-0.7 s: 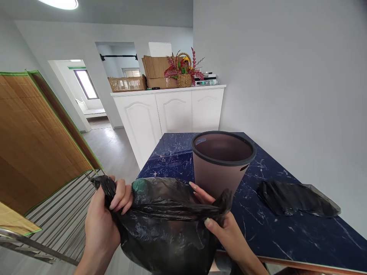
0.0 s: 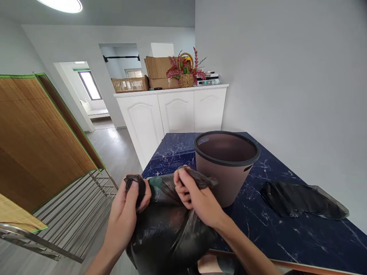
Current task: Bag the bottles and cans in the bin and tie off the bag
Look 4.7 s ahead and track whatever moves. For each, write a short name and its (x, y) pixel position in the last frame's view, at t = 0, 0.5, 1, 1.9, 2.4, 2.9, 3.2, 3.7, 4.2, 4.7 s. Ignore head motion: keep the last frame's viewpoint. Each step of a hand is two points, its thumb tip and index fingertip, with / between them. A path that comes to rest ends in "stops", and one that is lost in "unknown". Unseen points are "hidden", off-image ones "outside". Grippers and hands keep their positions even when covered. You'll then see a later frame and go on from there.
filled black trash bag: (167, 228) (171, 233) (170, 234) (161, 234) (170, 241) (180, 242) (182, 245) (171, 229) (167, 230) (168, 233)
left hand: (141, 176)/(142, 196) (157, 188)/(155, 184) (162, 179)/(161, 183) (158, 215)/(166, 186) (166, 216)/(146, 182) (164, 213)/(163, 218) (179, 210)/(172, 207) (149, 187)/(158, 187) (142, 178)/(148, 197) (152, 187)/(157, 212)
right hand: (176, 172)/(176, 187) (167, 178)/(172, 197) (168, 191)/(171, 206) (135, 232)/(145, 175) (168, 173)/(150, 194) (167, 178)/(169, 209) (170, 176)/(166, 202) (192, 166)/(184, 167) (185, 200)/(175, 183) (190, 160)/(182, 181)

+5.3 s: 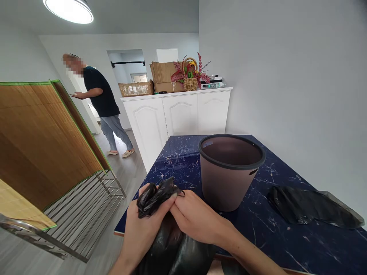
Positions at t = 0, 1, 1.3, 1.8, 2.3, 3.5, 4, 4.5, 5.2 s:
filled black trash bag: (175, 248) (180, 249) (180, 243) (177, 238) (177, 239) (178, 242) (243, 236) (266, 184) (276, 158)
left hand: (173, 194)/(168, 194) (166, 201)/(177, 198) (169, 203)/(166, 193) (166, 194)/(158, 189) (171, 180)/(173, 197) (157, 180)/(163, 185) (147, 182)/(155, 187) (174, 193)/(173, 197) (175, 195)/(174, 199)
right hand: (169, 204)/(169, 219) (159, 198)/(155, 197) (183, 173)/(173, 184) (178, 201)/(175, 192) (185, 186)/(180, 191) (179, 213)/(177, 208) (267, 251)/(271, 252) unknown

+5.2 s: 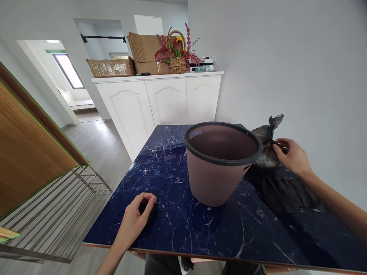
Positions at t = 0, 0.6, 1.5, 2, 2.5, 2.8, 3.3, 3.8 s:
empty black bin liner: (287, 194) (287, 194) (287, 194) (287, 194) (299, 191) (287, 194) (254, 208) (202, 231)
left hand: (155, 197)/(155, 200) (155, 199)/(155, 201) (155, 199)/(154, 201) (155, 198)/(154, 200) (156, 199)/(154, 201) (154, 199)/(154, 201) (163, 208)/(165, 208) (173, 219)/(170, 226)
right hand: (274, 144)/(276, 141) (242, 205)/(238, 204) (246, 205)/(241, 204) (247, 205)/(241, 203) (265, 206)/(266, 194) (266, 213)/(265, 200) unknown

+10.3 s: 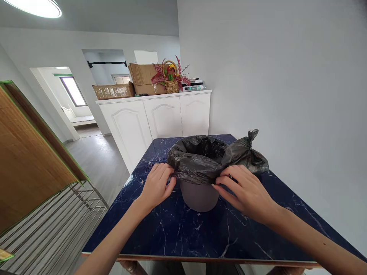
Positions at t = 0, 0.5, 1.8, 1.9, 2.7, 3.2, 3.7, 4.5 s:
empty black bin liner: (199, 159) (196, 167) (299, 171) (304, 171) stops
mauve plastic waste bin: (200, 187) (197, 190) (295, 202) (299, 203) stops
left hand: (172, 177)/(175, 178) (173, 211)/(170, 200) (165, 204)/(166, 207) stops

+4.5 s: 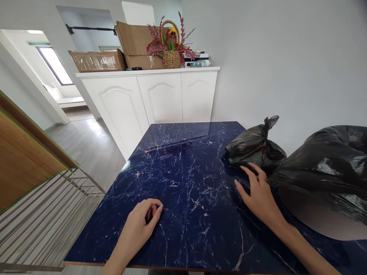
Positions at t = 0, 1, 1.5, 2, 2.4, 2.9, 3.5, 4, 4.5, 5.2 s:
filled black trash bag: (255, 148) (220, 150) (212, 152) (202, 162) (205, 162) (198, 162) (192, 165) (198, 165) (195, 166) (197, 173)
left hand: (163, 207)/(162, 208) (163, 205)/(161, 206) (162, 205)/(160, 206) (183, 186)/(185, 181) (196, 160)/(195, 158) (172, 160)/(169, 155) (163, 156)/(167, 162) (184, 172)/(190, 164) (201, 189)/(206, 193) (193, 176)/(193, 178)
right hand: (237, 181)/(240, 168) (222, 163)/(218, 155) (225, 161)/(225, 157) (216, 170)/(218, 170) (219, 168)/(221, 170) (221, 165)/(223, 153) (220, 168)/(217, 167) (227, 166)/(223, 158) (223, 169)/(219, 171) (220, 170)/(221, 184)

